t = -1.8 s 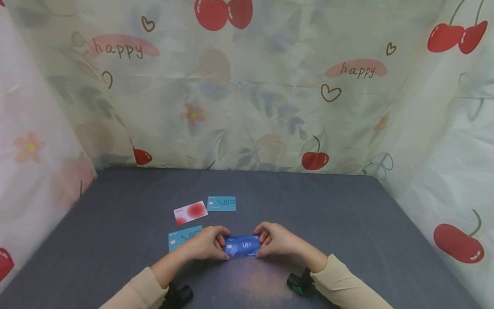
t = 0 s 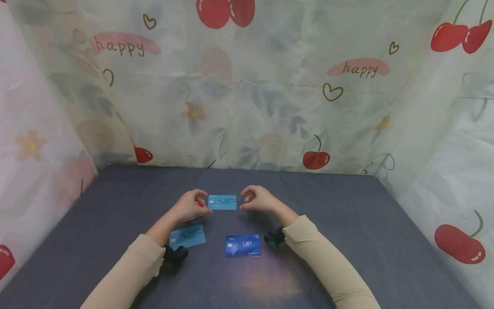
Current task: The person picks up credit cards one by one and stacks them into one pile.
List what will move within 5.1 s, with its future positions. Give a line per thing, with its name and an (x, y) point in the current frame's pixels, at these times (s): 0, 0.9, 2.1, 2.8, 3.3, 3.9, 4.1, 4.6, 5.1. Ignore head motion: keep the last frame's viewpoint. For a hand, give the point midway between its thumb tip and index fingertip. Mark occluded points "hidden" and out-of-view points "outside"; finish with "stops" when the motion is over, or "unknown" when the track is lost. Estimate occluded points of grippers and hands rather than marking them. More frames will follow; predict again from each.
light blue VIP card: (222, 203) (222, 203) (223, 202) (223, 202) (224, 198) (228, 196) (229, 196) (229, 198) (232, 199)

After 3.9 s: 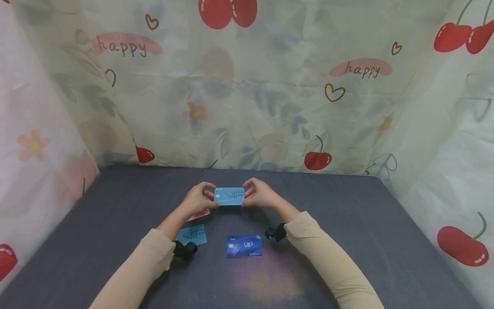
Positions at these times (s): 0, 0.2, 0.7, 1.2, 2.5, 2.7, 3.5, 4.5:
light blue VIP card: (229, 197) (230, 196) (231, 198) (233, 199) (238, 205) (238, 205) (240, 210) (242, 220)
left hand: (218, 194) (218, 194) (219, 195) (220, 196) (224, 202) (225, 202) (227, 208) (228, 217)
right hand: (243, 194) (243, 195) (244, 196) (247, 197) (252, 202) (253, 203) (254, 209) (255, 217)

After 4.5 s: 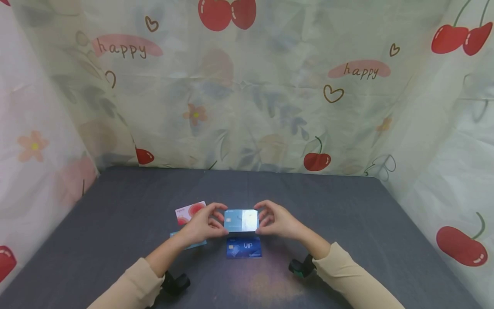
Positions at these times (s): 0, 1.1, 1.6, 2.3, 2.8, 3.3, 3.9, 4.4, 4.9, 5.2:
light blue VIP card: (242, 221) (243, 229) (243, 232) (244, 237) (244, 240) (244, 243) stops
left hand: (228, 218) (230, 226) (230, 230) (231, 234) (231, 238) (232, 241) stops
right hand: (255, 218) (257, 226) (257, 229) (256, 233) (257, 236) (256, 237) (257, 240) stops

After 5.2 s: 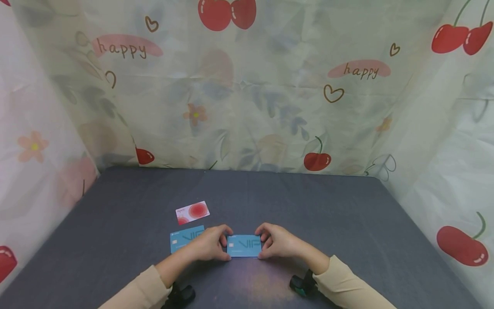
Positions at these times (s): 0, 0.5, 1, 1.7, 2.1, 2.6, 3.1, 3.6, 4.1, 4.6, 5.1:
left hand: (233, 243) (233, 244) (233, 244) (233, 244) (233, 244) (231, 242) (219, 234) (203, 230) (185, 232) (176, 236) (177, 236)
right hand: (257, 242) (257, 243) (256, 243) (256, 243) (256, 243) (256, 237) (248, 230) (237, 228) (221, 229) (208, 231) (205, 231)

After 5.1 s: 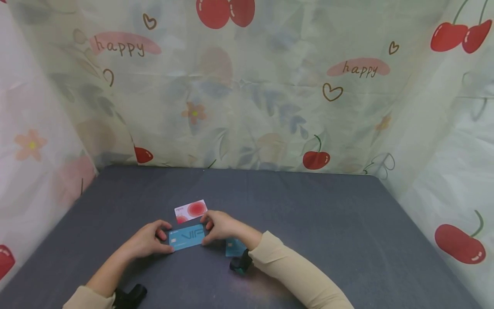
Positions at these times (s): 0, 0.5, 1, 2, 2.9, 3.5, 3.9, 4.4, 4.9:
light blue VIP card: (187, 237) (187, 236) (186, 237) (190, 233) (200, 224) (207, 222) (212, 222) (216, 221) (221, 221)
left hand: (175, 235) (176, 237) (175, 238) (179, 233) (189, 220) (194, 219) (200, 219) (204, 217) (208, 218)
right hand: (204, 230) (204, 231) (204, 231) (207, 226) (217, 218) (223, 217) (228, 217) (233, 216) (236, 217)

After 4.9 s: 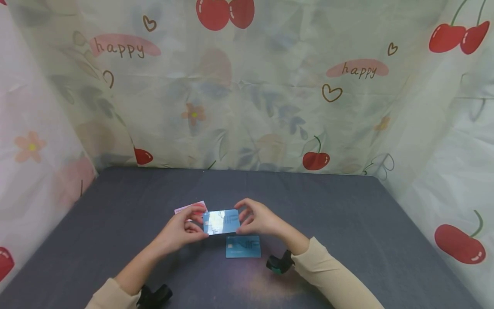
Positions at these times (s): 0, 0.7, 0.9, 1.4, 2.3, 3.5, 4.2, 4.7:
light blue VIP card: (222, 221) (227, 225) (229, 226) (232, 228) (238, 233) (242, 240) (243, 243) (244, 245)
left hand: (208, 219) (214, 222) (216, 223) (220, 225) (225, 230) (230, 237) (231, 241) (231, 241)
right hand: (236, 218) (241, 221) (243, 221) (246, 224) (252, 229) (255, 236) (257, 239) (256, 241)

